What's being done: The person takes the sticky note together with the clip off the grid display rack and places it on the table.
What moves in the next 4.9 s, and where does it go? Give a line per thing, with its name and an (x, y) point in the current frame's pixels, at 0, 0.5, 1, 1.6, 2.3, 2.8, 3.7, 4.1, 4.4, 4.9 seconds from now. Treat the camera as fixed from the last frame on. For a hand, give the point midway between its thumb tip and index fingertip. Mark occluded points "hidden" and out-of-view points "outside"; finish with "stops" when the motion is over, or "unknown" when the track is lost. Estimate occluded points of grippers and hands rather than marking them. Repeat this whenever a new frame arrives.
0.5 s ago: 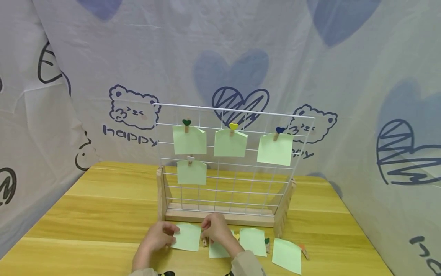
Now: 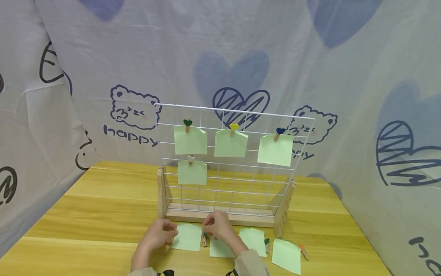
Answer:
left hand: (178, 225) (180, 218) (184, 209) (185, 199) (186, 190) (184, 183) (183, 172) stops
right hand: (203, 224) (203, 217) (205, 205) (206, 194) (204, 183) (201, 171) (196, 158) (192, 157) stops

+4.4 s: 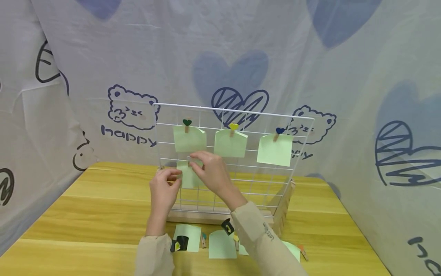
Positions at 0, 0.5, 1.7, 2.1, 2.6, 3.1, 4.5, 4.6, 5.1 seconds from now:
white heart clip: (189, 161) (190, 160) (190, 160) (190, 159) (189, 160) (189, 161) (200, 167) (200, 168) (198, 176)
right hand: (190, 158) (189, 157) (189, 158) (188, 158) (188, 159) (189, 159) (196, 165) (196, 166) (199, 172)

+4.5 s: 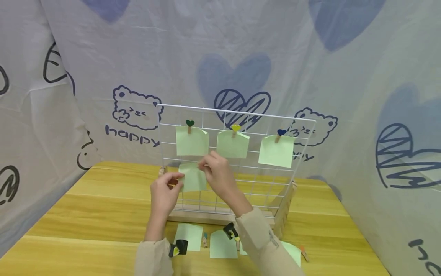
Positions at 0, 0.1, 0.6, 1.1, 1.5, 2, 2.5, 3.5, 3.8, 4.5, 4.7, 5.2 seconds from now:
light green sticky note: (192, 177) (193, 178) (190, 182) (186, 186) (180, 192) (173, 200) (169, 207) (153, 214) (149, 217) (139, 220) (137, 224) (137, 231)
white heart clip: (202, 167) (202, 168) (200, 176) (202, 181) (201, 190) (195, 196) (189, 204) (170, 221) (166, 224) (162, 229) (160, 231) (159, 241)
left hand: (183, 177) (184, 177) (182, 181) (176, 185) (170, 191) (164, 197) (160, 203) (145, 211) (141, 213) (132, 218) (130, 221) (130, 227)
right hand: (198, 165) (199, 166) (201, 172) (202, 177) (199, 184) (194, 190) (189, 197) (171, 213) (168, 215) (163, 221) (162, 223) (161, 231)

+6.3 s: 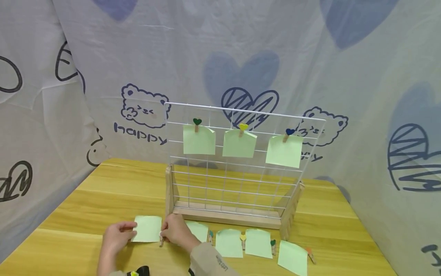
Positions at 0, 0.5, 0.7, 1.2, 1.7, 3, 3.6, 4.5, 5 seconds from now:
light green sticky note: (147, 229) (148, 229) (135, 233) stops
left hand: (139, 225) (137, 225) (136, 223) (136, 213) (146, 203) (170, 174) (176, 162) (182, 142) (186, 140)
right hand: (164, 229) (165, 230) (166, 229) (171, 222) (175, 211) (187, 175) (188, 161) (197, 139) (197, 127)

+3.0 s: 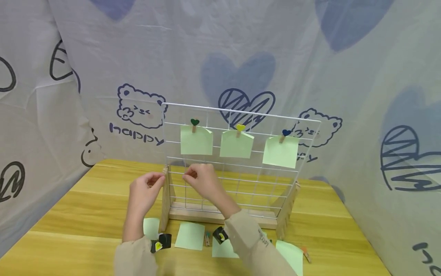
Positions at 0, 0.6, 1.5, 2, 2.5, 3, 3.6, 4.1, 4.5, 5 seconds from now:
left hand: (166, 174) (173, 162) (179, 142) (183, 140) (185, 141) (187, 143) stops
right hand: (184, 175) (186, 162) (194, 139) (195, 127) (193, 122) stops

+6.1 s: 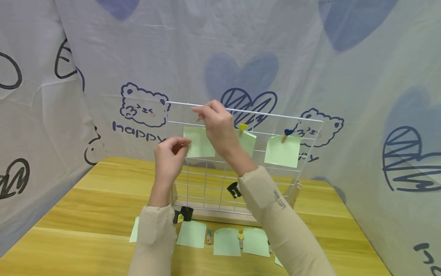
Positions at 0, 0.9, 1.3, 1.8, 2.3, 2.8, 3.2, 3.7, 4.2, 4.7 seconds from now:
light green sticky note: (198, 143) (197, 148) (197, 157) (190, 165) (183, 173) (175, 181) (166, 188) (147, 194) (139, 206) (136, 222)
dark green heart clip: (200, 117) (207, 130) (210, 137) (211, 146) (212, 158) (210, 172) (204, 181) (198, 191) (191, 200) (187, 206)
left hand: (190, 143) (188, 151) (186, 159) (179, 166) (172, 174) (164, 181) (155, 186) (137, 192) (129, 202) (127, 216)
right hand: (198, 112) (207, 127) (210, 134) (211, 144) (212, 155) (207, 169) (202, 178) (196, 187) (190, 195) (186, 201)

